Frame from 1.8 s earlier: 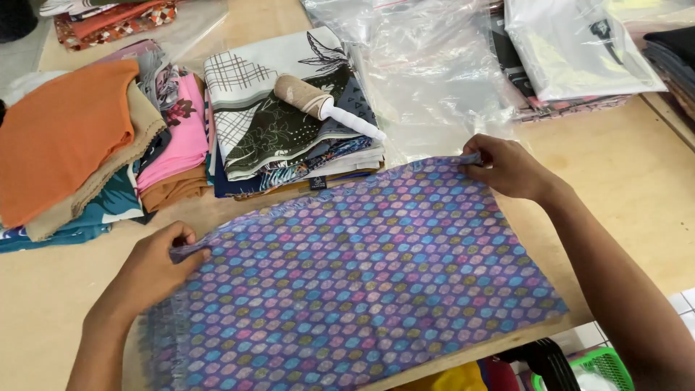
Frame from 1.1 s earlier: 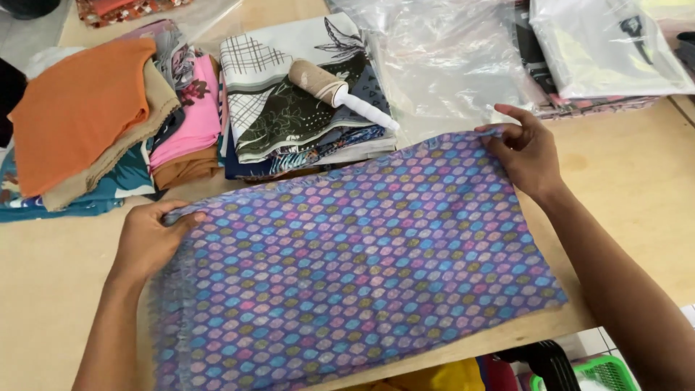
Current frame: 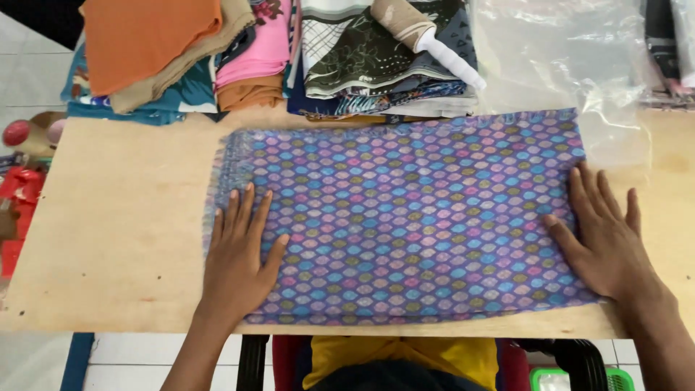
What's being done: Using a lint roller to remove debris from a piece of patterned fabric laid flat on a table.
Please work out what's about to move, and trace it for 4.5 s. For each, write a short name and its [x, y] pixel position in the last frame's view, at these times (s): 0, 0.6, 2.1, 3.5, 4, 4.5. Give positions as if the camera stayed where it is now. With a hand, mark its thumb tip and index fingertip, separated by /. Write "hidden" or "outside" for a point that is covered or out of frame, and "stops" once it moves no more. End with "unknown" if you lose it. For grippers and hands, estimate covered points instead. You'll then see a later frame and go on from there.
lint roller with white handle: [413, 30] [414, 34] [437, 195] [424, 180] [434, 203] [419, 169]
left hand: [285, 236]/[268, 191] [380, 292]/[372, 232] [503, 308]/[516, 308] [504, 319]/[517, 315] [501, 306]/[500, 307] [484, 335]/[520, 313]
right hand: [546, 215]/[574, 165] [449, 61]/[461, 47] [462, 148]/[475, 158] [471, 140]/[478, 161] [477, 144]/[492, 165] [471, 132]/[482, 154]

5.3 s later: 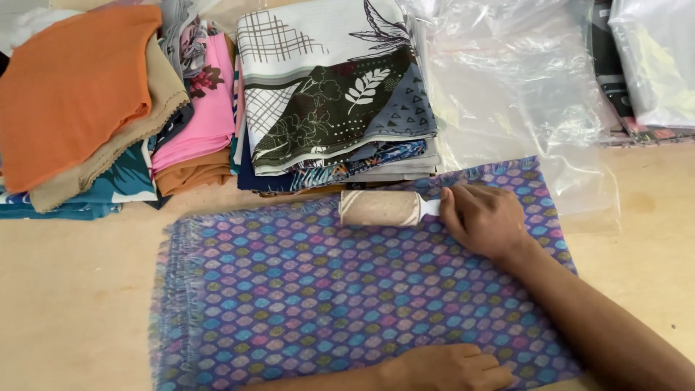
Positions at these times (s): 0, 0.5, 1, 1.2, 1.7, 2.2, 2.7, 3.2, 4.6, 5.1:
lint roller with white handle: [391, 209] [411, 275] [393, 217] [416, 286] [390, 223] [402, 259] [392, 235] [407, 256] [418, 276] [395, 239]
left hand: [493, 386]/[500, 383] [492, 385]/[499, 385] [494, 389]/[492, 389] outside/[503, 385] [492, 390]/[503, 384] [489, 388]/[512, 377] [489, 387]/[508, 377] [489, 390]/[513, 375] stops
right hand: [444, 194]/[460, 217] [451, 224]/[466, 240] [444, 197]/[455, 219] [449, 229]/[470, 246] [439, 200]/[450, 220] [444, 215]/[458, 235] [437, 202]/[448, 220] [445, 209]/[457, 227] [448, 217]/[452, 231] [439, 204]/[452, 222]

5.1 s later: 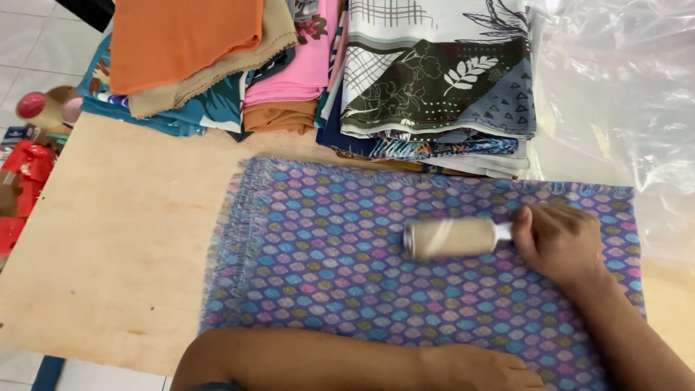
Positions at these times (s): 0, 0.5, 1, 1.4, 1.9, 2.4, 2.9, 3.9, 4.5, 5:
lint roller with white handle: [462, 237] [472, 226] [468, 260] [463, 251] [465, 211] [474, 215] [471, 217] [469, 225] [474, 211] [469, 222]
right hand: [523, 213]/[528, 235] [533, 209]/[532, 230] [526, 216]/[533, 241] [525, 216]/[534, 241] [532, 208]/[536, 235] [542, 206]/[549, 235] [536, 206]/[544, 236] [535, 209]/[540, 236] [537, 200]/[546, 232] [527, 206]/[535, 234]

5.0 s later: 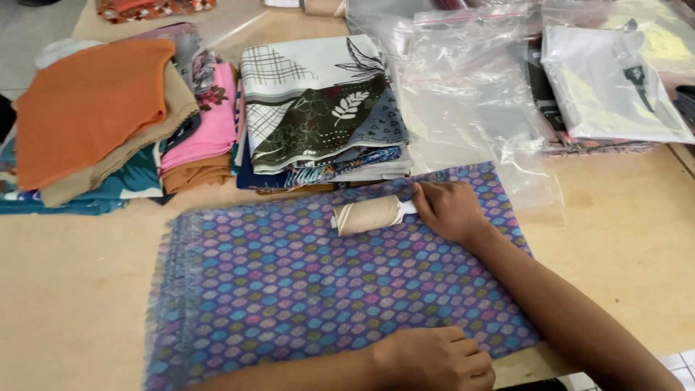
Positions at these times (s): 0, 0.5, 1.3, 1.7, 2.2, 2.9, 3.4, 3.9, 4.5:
lint roller with white handle: [377, 214] [378, 210] [302, 328] [310, 331] [302, 304] [312, 297] [314, 294] [322, 324] [313, 289]
left hand: [481, 374]/[481, 374] [361, 269]/[361, 266] [290, 220]/[294, 211] stops
right hand: [413, 188]/[428, 209] [411, 190]/[427, 209] [342, 302]/[340, 280] [343, 311]/[341, 287] [342, 296]/[347, 271] [342, 292]/[358, 275] [343, 289]/[362, 276] [345, 305]/[364, 286] [345, 287]/[358, 277]

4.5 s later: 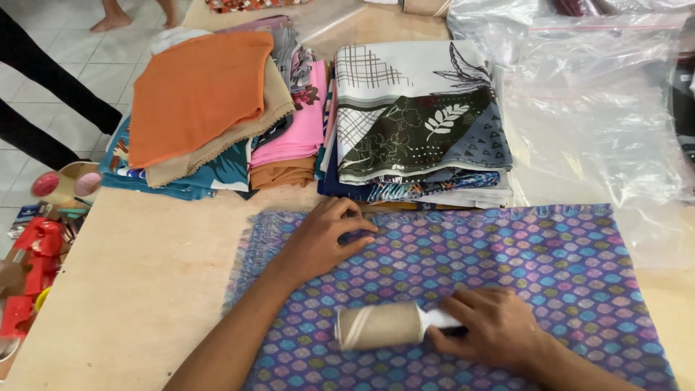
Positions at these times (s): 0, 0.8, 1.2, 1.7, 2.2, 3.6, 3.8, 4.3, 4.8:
lint roller with white handle: [390, 325] [414, 387] [412, 383] [390, 314] [392, 332] [452, 246] [396, 279] [202, 268] [226, 254]
left hand: [371, 242]/[374, 231] [367, 241]/[375, 229] [367, 242]/[374, 229] [369, 243]/[375, 231] [371, 245]/[376, 233] [468, 335]/[449, 306] [424, 331]/[425, 345] [217, 304]/[193, 309] [240, 290]/[217, 292]
right hand: [426, 331]/[441, 321] [431, 379]/[439, 353] [427, 369]/[440, 347] [427, 329]/[439, 312] [428, 340]/[440, 323] [459, 325]/[439, 326] [438, 366]/[418, 330] [525, 244]/[529, 245] [532, 244]/[532, 244]

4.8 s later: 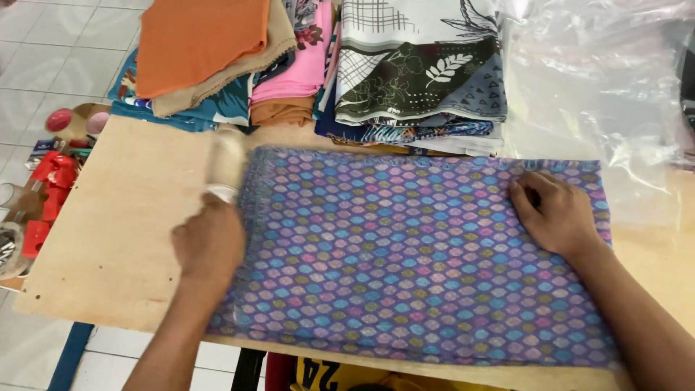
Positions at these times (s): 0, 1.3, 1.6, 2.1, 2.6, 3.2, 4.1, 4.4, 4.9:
lint roller with white handle: [225, 174] [304, 286] [180, 253] [252, 231] [294, 254] [250, 283] [254, 290] [166, 270] [229, 275]
left hand: [237, 208]/[216, 208] [295, 333]/[275, 333] [210, 299]/[176, 309] [256, 281]/[236, 286] [283, 304]/[260, 307] [244, 327]/[222, 339] [243, 329]/[222, 336] [187, 316]/[165, 336] [237, 322]/[214, 330]

